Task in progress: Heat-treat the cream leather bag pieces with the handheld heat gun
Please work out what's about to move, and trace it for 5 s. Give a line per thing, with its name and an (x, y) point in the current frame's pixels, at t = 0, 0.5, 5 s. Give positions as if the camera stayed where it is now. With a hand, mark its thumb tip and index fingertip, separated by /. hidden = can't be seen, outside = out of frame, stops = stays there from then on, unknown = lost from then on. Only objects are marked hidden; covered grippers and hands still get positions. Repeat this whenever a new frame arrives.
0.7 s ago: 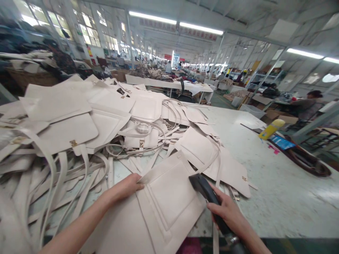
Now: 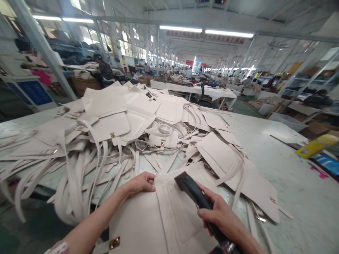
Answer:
black handheld heat gun with hose: (199, 200) (175, 201) (193, 246)
cream leather bag piece with flap: (162, 215) (160, 227) (115, 112)
cream leather bag piece with zipper and straps: (237, 169) (237, 169) (204, 192)
left hand: (155, 193)/(160, 188) (156, 195)/(157, 192) (157, 198)/(156, 203)
right hand: (201, 212)/(195, 181) (173, 211)/(168, 181) outside/(194, 228)

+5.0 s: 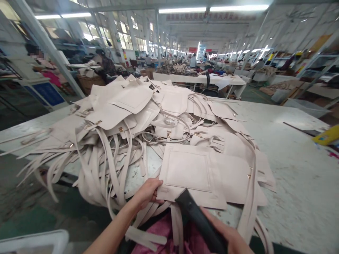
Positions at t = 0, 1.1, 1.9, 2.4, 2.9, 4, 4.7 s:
black handheld heat gun with hose: (199, 220) (189, 207) (197, 224) (199, 223) hidden (187, 181) (196, 169)
cream leather bag piece with zipper and straps: (209, 176) (206, 179) (208, 180) (208, 180) (208, 180) (208, 182) (204, 183)
left hand: (165, 182)/(164, 187) (163, 191)/(164, 197) (160, 206)/(165, 204) (157, 207)/(156, 212) (163, 192)/(165, 177) (167, 162)/(169, 155) (165, 162)/(165, 155)
right hand: (212, 248)/(200, 206) (193, 241)/(187, 198) outside/(199, 213) outside/(201, 213) unknown

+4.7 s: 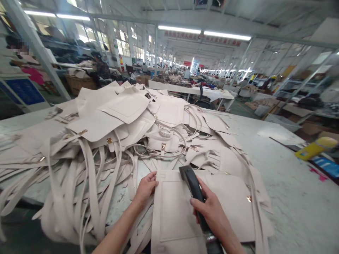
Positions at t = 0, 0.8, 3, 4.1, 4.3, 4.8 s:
black handheld heat gun with hose: (196, 193) (232, 185) outside (172, 226) (188, 195) (183, 183)
left hand: (160, 181)/(160, 172) (194, 176)/(197, 174) outside/(211, 250) outside/(193, 238) (186, 249)/(186, 221) (163, 182)/(160, 176)
right hand: (193, 199)/(197, 176) (228, 188)/(230, 173) outside/(231, 245) (174, 245)/(163, 207) (186, 206)/(179, 179) (179, 186)/(171, 172)

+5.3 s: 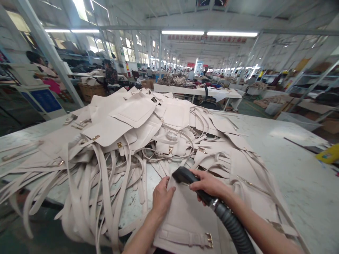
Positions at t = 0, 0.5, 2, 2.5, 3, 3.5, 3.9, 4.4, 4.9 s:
black handheld heat gun with hose: (195, 185) (233, 198) hidden hidden outside outside outside outside outside
cream leather bag piece with zipper and straps: (209, 215) (200, 215) (139, 123) stops
cream leather bag piece with zipper and straps: (231, 166) (231, 166) (229, 163) (223, 172) (209, 214) (214, 211) (214, 212) (202, 205) (198, 204)
left hand: (172, 187)/(170, 178) (165, 185)/(164, 185) (215, 159)/(222, 152) (229, 185)/(235, 182) (198, 237)/(219, 223) (202, 225)/(219, 221) (200, 220)/(215, 221) (193, 207)/(202, 214) outside/(255, 232)
right hand: (191, 186)/(184, 170) (228, 205)/(225, 177) unknown

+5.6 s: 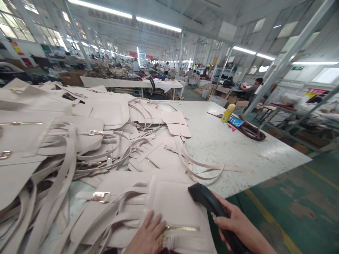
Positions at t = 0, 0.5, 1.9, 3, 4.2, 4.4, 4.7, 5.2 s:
black handheld heat gun with hose: (215, 208) (218, 184) (164, 186) (234, 195) (187, 214) (191, 196) (189, 217) (193, 198)
cream leather bag piece with zipper and straps: (148, 212) (145, 210) (140, 221) (138, 187) (140, 198) (140, 198) (139, 199) (131, 197)
left hand: (162, 239)/(166, 235) (155, 242)/(163, 236) (156, 246)/(158, 245) (117, 164)/(118, 157) (124, 198)/(124, 188) (124, 198)/(124, 188) (124, 199)/(125, 188) (122, 192)/(121, 178)
right hand: (215, 217)/(211, 191) (213, 186)/(211, 170) (159, 192)/(153, 172) (230, 211)/(233, 183) (192, 230)/(187, 199) (189, 210)/(191, 184) (197, 239)/(189, 205) (188, 209)/(191, 182)

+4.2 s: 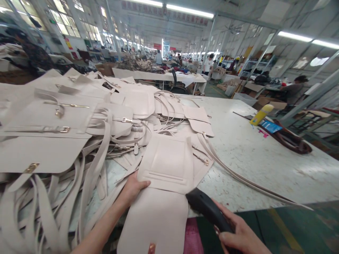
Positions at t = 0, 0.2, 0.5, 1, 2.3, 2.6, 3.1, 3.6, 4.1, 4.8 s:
black handheld heat gun with hose: (212, 213) (217, 197) (213, 217) (220, 200) (212, 198) (217, 202) (220, 202) (215, 206) (205, 210) (207, 201)
cream leather bag piece with zipper and straps: (163, 185) (163, 185) (163, 186) (158, 183) (152, 185) stops
left hand: (150, 182)/(149, 172) (150, 182)/(150, 173) (151, 183)/(150, 173) (151, 177)/(149, 164) (180, 196)/(183, 199) (184, 191)/(184, 190) (183, 192)/(184, 190) (182, 195)/(183, 192) (180, 193)/(181, 191) (181, 193)/(181, 190)
right hand: (220, 232)/(210, 198) (216, 210)/(216, 184) (224, 242)/(212, 204) (216, 209)/(217, 183) (210, 208)/(211, 184) (218, 216)/(219, 190) (223, 221)/(223, 192) (223, 232)/(214, 196) (211, 228)/(199, 195) (207, 218)/(207, 189)

